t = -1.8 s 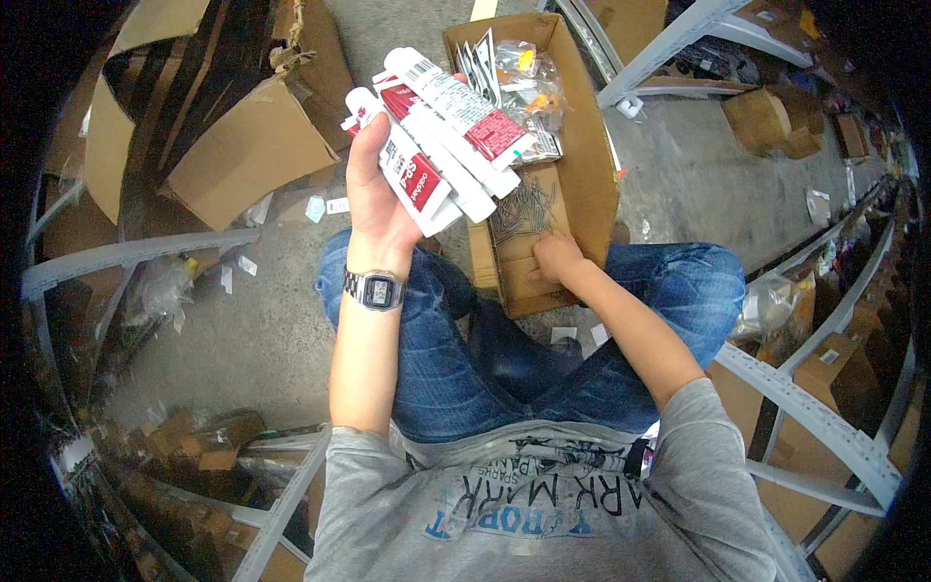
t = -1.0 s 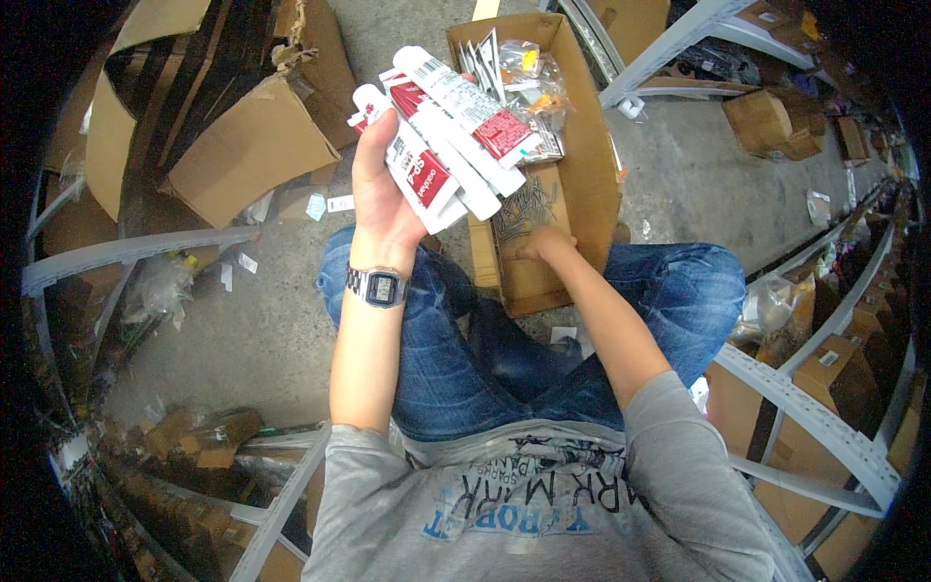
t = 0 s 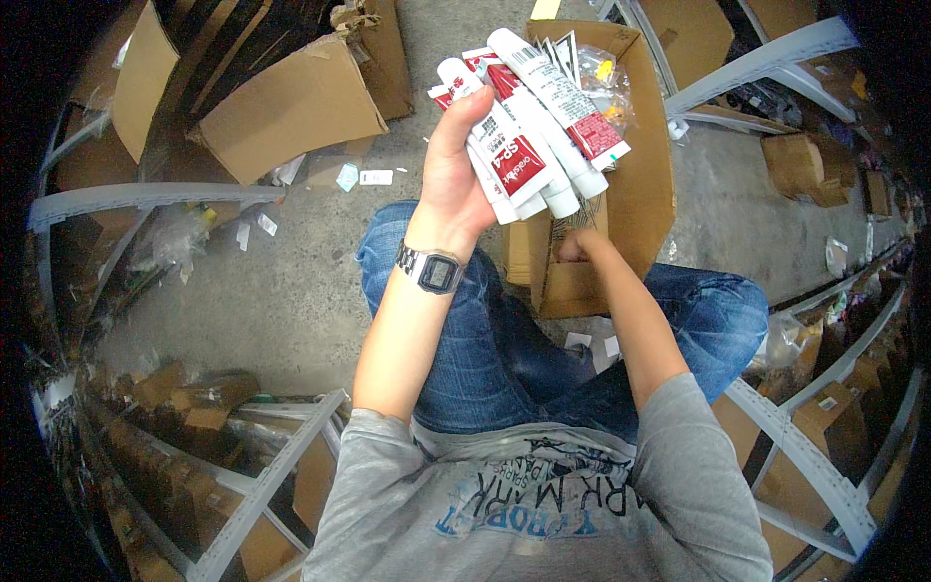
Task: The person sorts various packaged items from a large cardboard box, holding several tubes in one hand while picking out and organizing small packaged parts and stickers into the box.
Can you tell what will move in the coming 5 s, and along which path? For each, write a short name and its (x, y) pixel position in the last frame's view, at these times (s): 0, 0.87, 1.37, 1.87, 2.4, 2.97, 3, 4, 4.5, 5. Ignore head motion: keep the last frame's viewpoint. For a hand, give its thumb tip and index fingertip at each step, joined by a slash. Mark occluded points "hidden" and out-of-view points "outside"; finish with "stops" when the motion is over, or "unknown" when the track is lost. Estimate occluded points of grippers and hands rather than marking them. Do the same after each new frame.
bunch of red and white tubes: (531, 127) (532, 123) (520, 132) (521, 132) (526, 135) (571, 174) (579, 180) (554, 171) (560, 173) (561, 174)
red and white tube: (560, 99) (561, 95) (565, 101) (568, 105) (574, 108) (620, 159) (624, 167) (551, 273) (553, 275) (571, 292)
red and white tube: (498, 135) (497, 140) (481, 143) (483, 148) (491, 148) (544, 183) (552, 193) (527, 189) (534, 188) (540, 190)
left hand: (477, 85)/(526, 66) (472, 82)/(531, 67) (476, 89)/(518, 64) (478, 92)/(519, 64) (484, 93)/(527, 69) (542, 141)/(572, 126) (553, 154)/(582, 138) (526, 139)/(572, 113) (537, 140)/(578, 113) (541, 139)/(579, 117)
right hand: (562, 264)/(565, 259) (567, 239)/(573, 242) (562, 276)/(568, 266) (555, 259)/(574, 251) (556, 282)/(552, 255) (637, 196)/(629, 183) (657, 186)/(645, 172) (551, 248)/(554, 231) (557, 252)/(553, 240) (589, 230)/(582, 223)

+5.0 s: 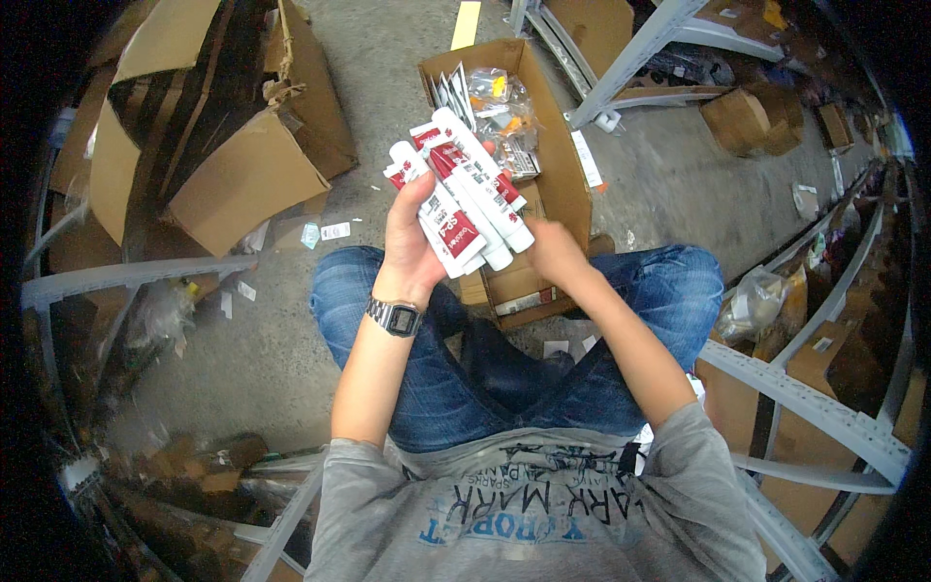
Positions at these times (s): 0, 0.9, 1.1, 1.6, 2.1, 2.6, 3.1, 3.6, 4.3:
bunch of red and white tubes: (460, 194) (470, 196) (462, 194) (440, 185) (451, 190) (455, 190) (457, 191) (461, 192) (465, 194)
red and white tube: (483, 180) (504, 181) (511, 186) (547, 211) (527, 261) (527, 285) (525, 294) (523, 302) (524, 303)
red and white tube: hidden hidden hidden (459, 151) (473, 157) (478, 158) (480, 161) (484, 162) (489, 164)
red and white tube: hidden hidden hidden (457, 185) (466, 197) (470, 199) (472, 201) (476, 202) (479, 205)
red and white tube: (444, 212) (460, 213) (452, 209) (424, 202) (438, 204) (444, 204) (446, 204) (449, 206) (454, 208)
left hand: (425, 169)/(473, 137) (443, 173)/(482, 149) (433, 168)/(480, 144) (397, 166)/(454, 127) (413, 166)/(463, 131) (416, 167)/(468, 131) (420, 167)/(469, 132) (425, 167)/(475, 135) (433, 169)/(481, 140)
right hand: (530, 238)/(522, 233) (505, 194)/(510, 172) (517, 178)/(524, 165) (550, 222)/(553, 189) (531, 261)/(518, 247) (537, 294)/(541, 280) (529, 265)/(522, 254) (539, 290)/(529, 280) (540, 293)/(528, 285)

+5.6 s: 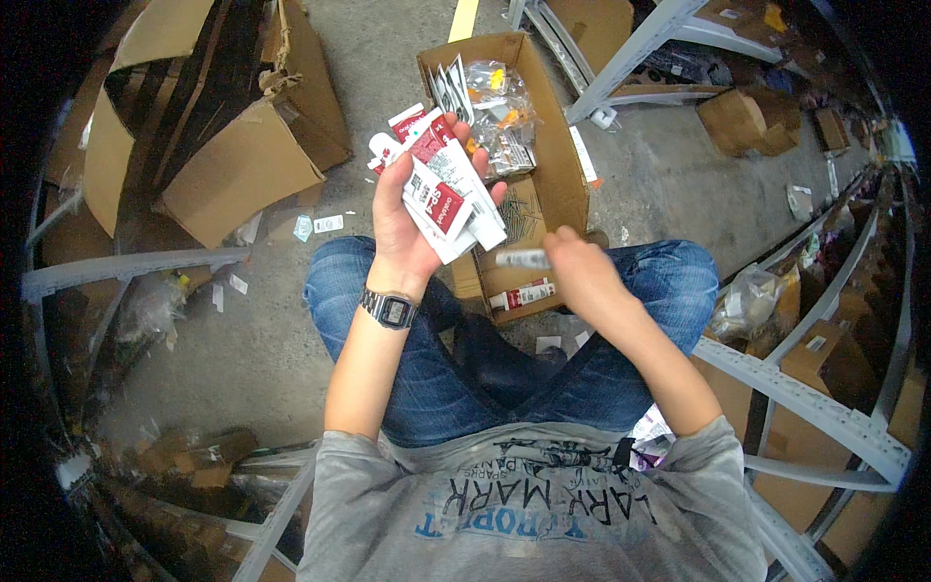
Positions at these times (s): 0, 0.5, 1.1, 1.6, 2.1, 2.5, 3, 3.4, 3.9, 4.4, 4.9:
red and white tube: (528, 259) (508, 286) (509, 280) (509, 280) (509, 280) (509, 280) (509, 280) (509, 280) (509, 280) (509, 280) hidden
red and white tube: (463, 183) (470, 185) (478, 187) (483, 189) (542, 168) (541, 232) (506, 272) (503, 273) (508, 267) (508, 267) hidden
red and white tube: hidden hidden hidden hidden (455, 161) (449, 160) (458, 166) (459, 169) (470, 169) (509, 168) (502, 271)
red and white tube: (426, 191) (437, 191) (450, 191) (446, 187) (433, 179) (417, 172) (427, 178) (430, 180) (445, 186) (453, 189) (431, 179)
right hand: (564, 263)/(555, 255) (529, 267)/(523, 263) (523, 150)/(525, 141) (491, 211)/(485, 164) (524, 167)/(519, 154) (542, 262)/(539, 236) (519, 266)/(512, 260) (514, 260)/(510, 256) (515, 173)/(518, 155) (504, 195)/(511, 164) (533, 274)/(523, 272)

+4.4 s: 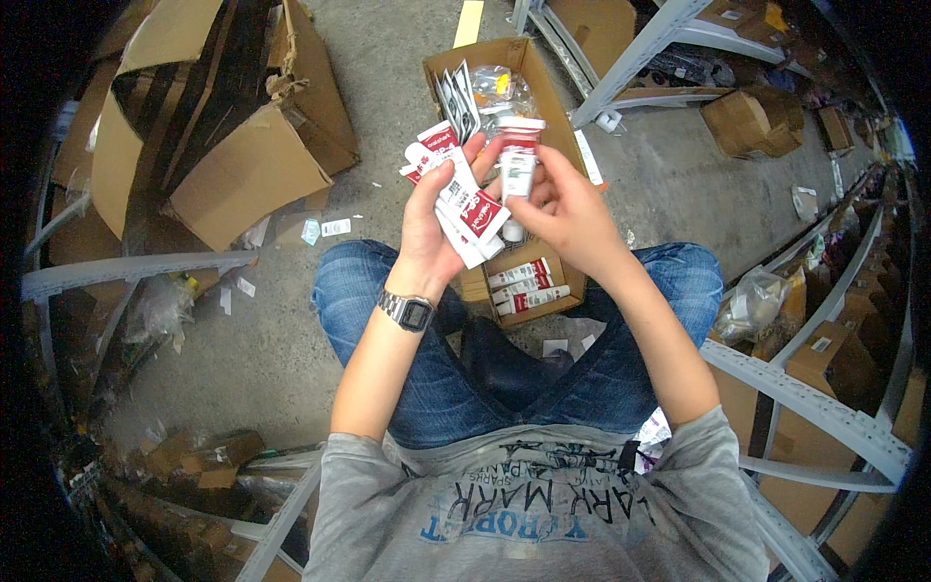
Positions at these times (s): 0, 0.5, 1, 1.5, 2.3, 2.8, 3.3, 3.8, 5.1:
bunch of red and white tubes: (460, 196) (438, 190) (450, 196) (462, 198) (438, 196) (448, 199) (453, 202) stops
red and white tube: (518, 178) (510, 276) (516, 269) (515, 270) (515, 270) hidden hidden hidden hidden
red and white tube: (463, 198) (441, 187) (454, 193) (468, 197) (567, 220) (517, 267) (517, 270) (511, 277) (509, 276)
red and white tube: hidden hidden hidden hidden (451, 204) (461, 207) (466, 210) stops
left hand: (444, 159)/(485, 138) (418, 154)/(455, 130) (434, 158)/(469, 135) (448, 164)/(468, 144) (409, 154)/(443, 137) (422, 157)/(453, 140) (431, 159)/(460, 143) (431, 160)/(459, 146) (438, 161)/(465, 148)
right hand: (512, 203)/(518, 172) (540, 279)/(531, 277) (542, 276)/(539, 276) (540, 184)/(542, 182) (565, 240)/(556, 224) (529, 263)/(523, 260) (533, 262)/(517, 250) (531, 269)/(521, 265) (529, 280)/(518, 261)

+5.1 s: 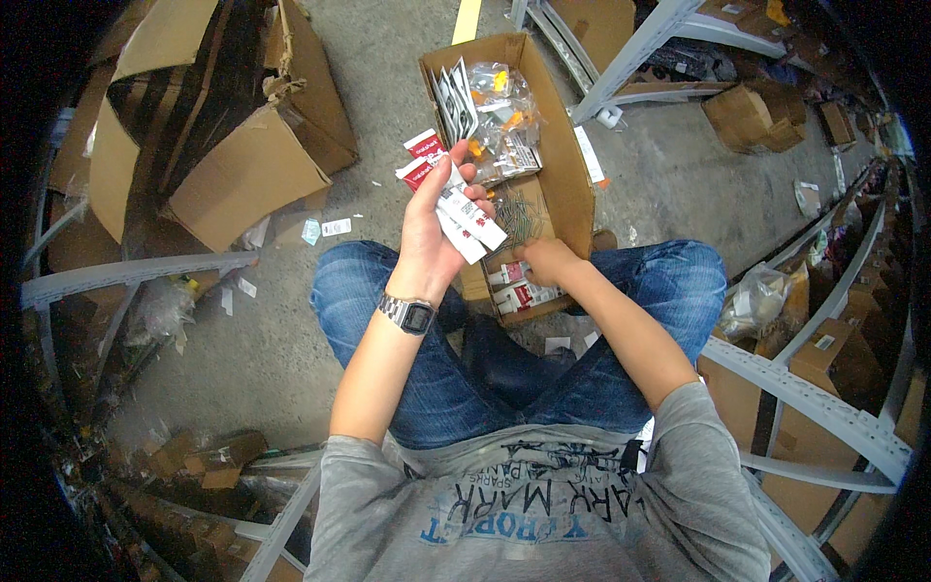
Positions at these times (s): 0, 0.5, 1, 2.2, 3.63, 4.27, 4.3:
bunch of red and white tubes: (457, 204) (458, 204) (460, 203) hidden (507, 228) (470, 208) (469, 209)
red and white tube: (471, 212) (472, 214) (474, 215) hidden (517, 238) (517, 268) (510, 270)
right hand: (531, 277)/(519, 258) (532, 295)/(512, 265) (527, 286)/(517, 262) (541, 279)/(524, 262) (523, 249)/(541, 217) (539, 281)/(535, 275) (536, 282)/(533, 282)

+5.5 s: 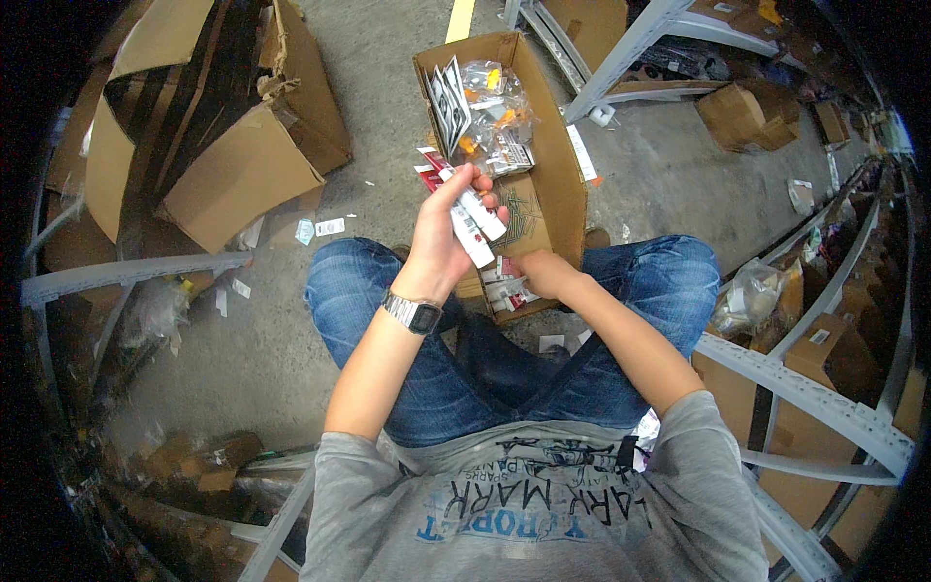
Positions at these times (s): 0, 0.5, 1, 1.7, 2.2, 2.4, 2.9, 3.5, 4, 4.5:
bunch of red and white tubes: (465, 210) (472, 212) (494, 233) (481, 215) (505, 211) (522, 210) (539, 234) (539, 249) (536, 253) (541, 267)
red and white tube: (473, 202) (478, 207) (517, 198) (515, 269) (517, 265) (531, 264) hidden hidden hidden hidden
left hand: (463, 168)/(474, 174) (471, 172)/(485, 172) (515, 217)/(528, 181) (484, 199)/(477, 164) (522, 214)/(509, 171) (529, 227)/(512, 191) (539, 249)/(535, 229) (527, 251)/(530, 245) (522, 254)/(528, 242) (527, 262)/(519, 261)
right hand: (527, 283)/(518, 275) (526, 266)/(516, 257) (514, 225)/(518, 196) (542, 294)/(535, 290) (546, 279)/(542, 276) (542, 222)/(539, 207) (543, 223)/(546, 211) (568, 203)/(569, 186) stops

